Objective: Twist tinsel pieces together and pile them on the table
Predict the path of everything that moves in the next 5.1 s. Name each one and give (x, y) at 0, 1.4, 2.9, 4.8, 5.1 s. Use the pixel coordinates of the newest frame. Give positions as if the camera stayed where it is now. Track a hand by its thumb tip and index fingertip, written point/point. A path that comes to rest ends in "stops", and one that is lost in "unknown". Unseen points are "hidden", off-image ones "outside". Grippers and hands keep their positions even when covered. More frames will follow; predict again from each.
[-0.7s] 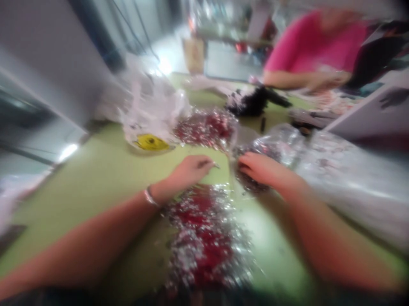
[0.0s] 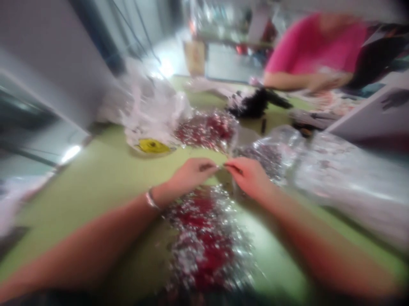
thin red and silver tinsel strand: hidden (204, 153) (220, 173) (204, 182) hidden
left hand: (217, 170)/(216, 172) (204, 157)/(203, 159) (217, 180)/(216, 185) (204, 154)/(206, 154) (192, 153)/(196, 155)
right hand: (230, 166)/(223, 166) (239, 170)/(240, 174) (222, 172)/(221, 175) (220, 181)/(226, 190) (238, 156)/(245, 169)

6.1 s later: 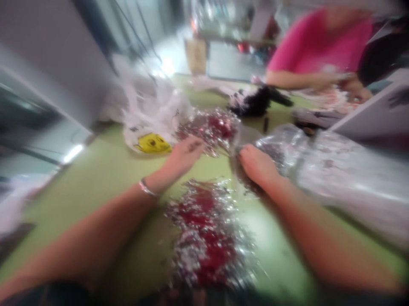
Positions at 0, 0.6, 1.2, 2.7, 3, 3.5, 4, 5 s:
thin red and silver tinsel strand: (207, 148) (221, 165) (210, 180) hidden hidden hidden hidden hidden
thin red and silver tinsel strand: hidden hidden hidden (179, 125) (193, 130) (178, 118) (224, 158) (226, 169)
left hand: (204, 147)/(205, 149) (219, 167)/(218, 172) unknown
right hand: (242, 155)/(243, 159) (226, 166)/(225, 171) (223, 181)/(226, 190) (246, 158)/(244, 161) (244, 156)/(238, 154) (240, 159)/(235, 160) (236, 160)/(233, 160) (235, 171)/(235, 176)

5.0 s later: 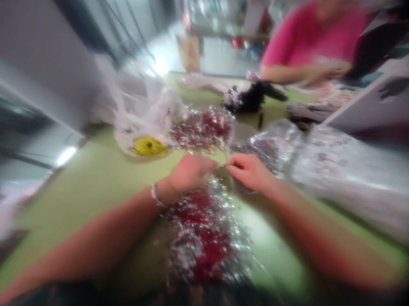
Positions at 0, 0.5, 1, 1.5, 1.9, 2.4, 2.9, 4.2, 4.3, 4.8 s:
left hand: (213, 170)/(213, 172) (211, 170)/(213, 173) (218, 160)/(218, 166) (221, 164)/(221, 168) (220, 163)/(220, 169) (219, 164)/(219, 170) (212, 170)/(211, 173) (220, 163)/(216, 171) (219, 163)/(214, 171) (218, 163)/(211, 173)
right hand: (229, 168)/(230, 174) (227, 171)/(231, 177) (229, 164)/(225, 163) (229, 156)/(232, 160) (224, 159)/(229, 164) (226, 162)/(230, 167) (232, 152)/(234, 160) (225, 162)/(220, 165) (225, 163)/(219, 165) (227, 166)/(222, 167)

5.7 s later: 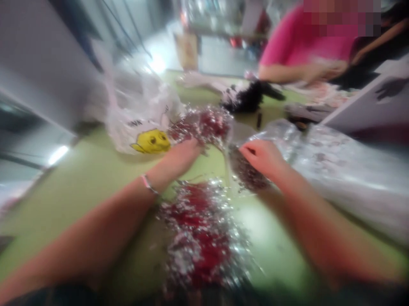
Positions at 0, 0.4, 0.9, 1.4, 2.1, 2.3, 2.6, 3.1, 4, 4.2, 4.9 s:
thin red and silver tinsel strand: hidden (207, 150) (217, 155) (220, 158) (221, 163) (220, 167) (209, 168) hidden hidden hidden hidden
thin red and silver tinsel strand: hidden hidden hidden hidden hidden hidden hidden hidden hidden (211, 148) (221, 159)
right hand: (242, 150)/(242, 158) (237, 164)/(239, 168) (234, 154)/(231, 154) (229, 158)/(225, 160) (228, 164)/(225, 168) (226, 167)/(227, 174) (221, 171)/(220, 177) (248, 149)/(246, 155) (233, 155)/(230, 156) (231, 156)/(227, 157) (228, 160)/(223, 163)

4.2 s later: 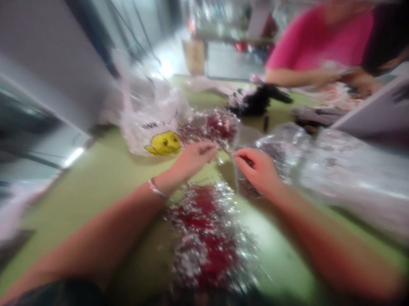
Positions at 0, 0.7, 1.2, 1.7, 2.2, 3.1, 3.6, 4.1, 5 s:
thin red and silver tinsel strand: (218, 150) (227, 162) (225, 170) hidden hidden hidden hidden hidden hidden
thin red and silver tinsel strand: hidden hidden hidden hidden (204, 136) (229, 161) (227, 165) (214, 180) hidden
left hand: (217, 151)/(219, 150) (223, 164)/(225, 166) (221, 167)/(219, 168) (214, 163)/(218, 164) (206, 136)/(205, 137) (227, 163)/(227, 168) (222, 167)/(222, 171) (211, 146)/(213, 151) (219, 157)/(219, 163)
right hand: (237, 159)/(234, 160) (235, 163)/(229, 166) (230, 170)/(232, 179) (248, 151)/(250, 160) (247, 157)/(246, 161) (236, 163)/(233, 165) (234, 166)/(234, 171) (231, 175)/(231, 179) (244, 167)/(243, 170)

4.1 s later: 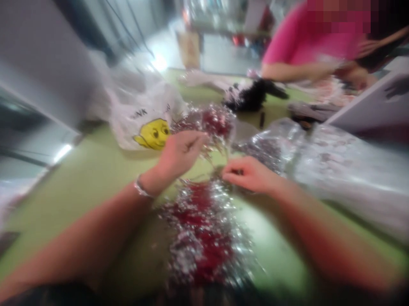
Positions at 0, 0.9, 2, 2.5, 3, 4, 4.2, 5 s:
thin red and silver tinsel strand: hidden (214, 156) (223, 166) hidden hidden hidden hidden hidden
thin red and silver tinsel strand: hidden hidden hidden (211, 159) (221, 162) (216, 180) hidden hidden
left hand: (207, 142)/(208, 147) (215, 153)/(215, 159) (216, 168)/(215, 170) (210, 144)/(208, 158) (221, 160)/(218, 171) (214, 158)/(218, 161) (208, 163)/(208, 168) (196, 155)/(200, 155)
right hand: (227, 171)/(227, 175) (240, 163)/(239, 167) (226, 165)/(232, 176) (242, 170)/(240, 171) (232, 159)/(231, 162) (225, 180)/(234, 188) (241, 160)/(242, 163) (241, 165)/(242, 168)

